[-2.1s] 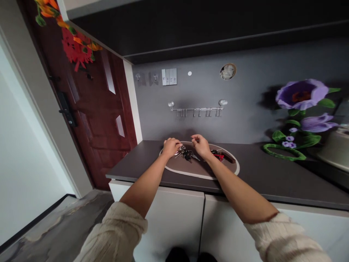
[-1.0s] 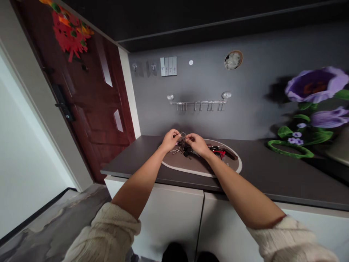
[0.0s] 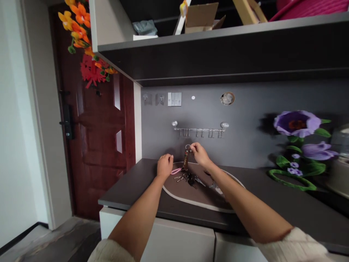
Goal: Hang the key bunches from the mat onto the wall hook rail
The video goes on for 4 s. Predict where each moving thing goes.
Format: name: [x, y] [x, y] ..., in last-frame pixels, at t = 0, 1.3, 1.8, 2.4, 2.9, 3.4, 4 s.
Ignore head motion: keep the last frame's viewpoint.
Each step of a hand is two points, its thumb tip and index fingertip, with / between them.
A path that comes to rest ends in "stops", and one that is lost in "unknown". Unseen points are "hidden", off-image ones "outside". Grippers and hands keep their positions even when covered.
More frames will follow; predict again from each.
key bunch with brown fob: [186, 158] [178, 144] stops
key bunch with pink loop: [176, 171] [176, 171] [176, 171] [176, 171] [181, 169] [182, 167] [182, 164]
left hand: [173, 156]/[173, 160] [172, 156]/[173, 159] [174, 158]/[175, 160] [181, 168]/[181, 166] [180, 170]/[181, 169] [179, 163]/[180, 165] [180, 159]/[182, 162]
right hand: [192, 147]/[191, 149] [182, 136]/[180, 138] [184, 138]/[182, 139] [189, 152]/[188, 152] [192, 164]/[190, 165] [189, 166]/[187, 166] [188, 164]/[187, 164]

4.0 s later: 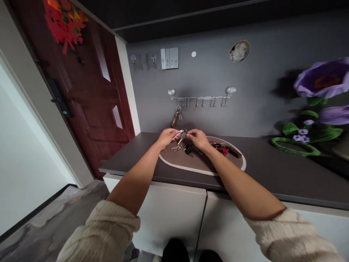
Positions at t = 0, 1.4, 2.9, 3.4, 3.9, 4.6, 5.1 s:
key bunch with pink loop: [180, 135] [178, 135] [179, 113] [176, 112] [178, 114] [179, 118] [179, 118]
left hand: [179, 131]/[181, 133] [181, 130]/[182, 131] [173, 132]/[174, 134] [173, 131]/[174, 134] [173, 131]/[174, 134] [178, 136]/[180, 136] [181, 143]/[183, 143]
right hand: [187, 135]/[186, 135] [184, 132]/[182, 132] [186, 107]/[185, 108] [185, 106]/[183, 107] unknown

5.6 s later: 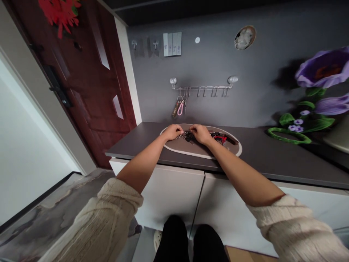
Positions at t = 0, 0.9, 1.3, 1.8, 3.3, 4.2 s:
silver key bunch: [182, 135] [185, 129] [187, 128] [187, 126] hidden [187, 103]
left hand: [183, 132]/[183, 133] [185, 123]/[184, 124] [186, 124]/[186, 124] [186, 123]/[187, 123] [182, 126]/[183, 128] [182, 127]/[184, 128]
right hand: [191, 130]/[188, 130] [188, 126]/[188, 125] [188, 125]/[189, 126] [190, 121]/[190, 123] unknown

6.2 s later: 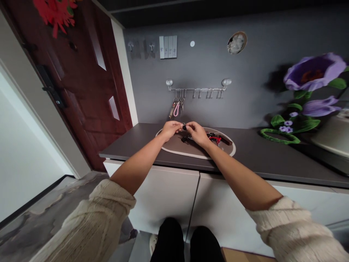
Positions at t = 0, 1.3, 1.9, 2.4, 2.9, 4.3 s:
black-headed key bunch: [184, 128] [192, 104] [187, 101] stops
left hand: [184, 125]/[183, 126] [180, 131]/[183, 132] stops
right hand: [187, 126]/[185, 126] [195, 101]/[193, 101] [189, 96]/[188, 97] [190, 100]/[188, 101] [191, 104]/[189, 105] [193, 131]/[189, 129]

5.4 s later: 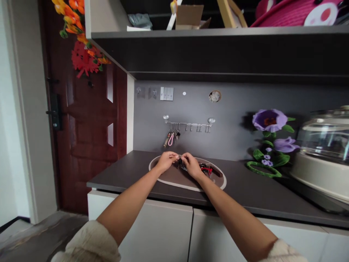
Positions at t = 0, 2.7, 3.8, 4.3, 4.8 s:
black-headed key bunch: [180, 161] [186, 136] stops
small silver key bunch: [184, 167] [184, 167] [181, 166] [181, 163] [184, 159]
left hand: [180, 156]/[180, 157] [178, 161]/[180, 162] stops

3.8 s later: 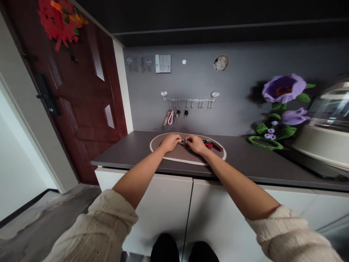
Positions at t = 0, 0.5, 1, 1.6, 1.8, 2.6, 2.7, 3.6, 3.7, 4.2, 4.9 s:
small silver key bunch: [183, 143] [182, 140] [186, 137] [195, 113] [195, 110] [192, 114] stops
left hand: [181, 140]/[182, 142] [181, 137]/[181, 140] [181, 139]/[181, 141] [180, 140]/[181, 142] [181, 140]/[181, 142] [181, 140]/[181, 142] [180, 140]/[181, 142] [182, 141]/[183, 142] [184, 141]/[185, 142] [192, 143]/[194, 143] [193, 145]/[195, 144]
right hand: [186, 142]/[184, 142] [184, 138]/[182, 140] [187, 132]/[187, 134] [198, 109]/[197, 109] [198, 107]/[197, 106] [193, 110]/[193, 110] [194, 110]/[193, 111] [201, 119]/[201, 117] [202, 124]/[202, 123] [204, 144]/[203, 145] [203, 146]/[202, 148]

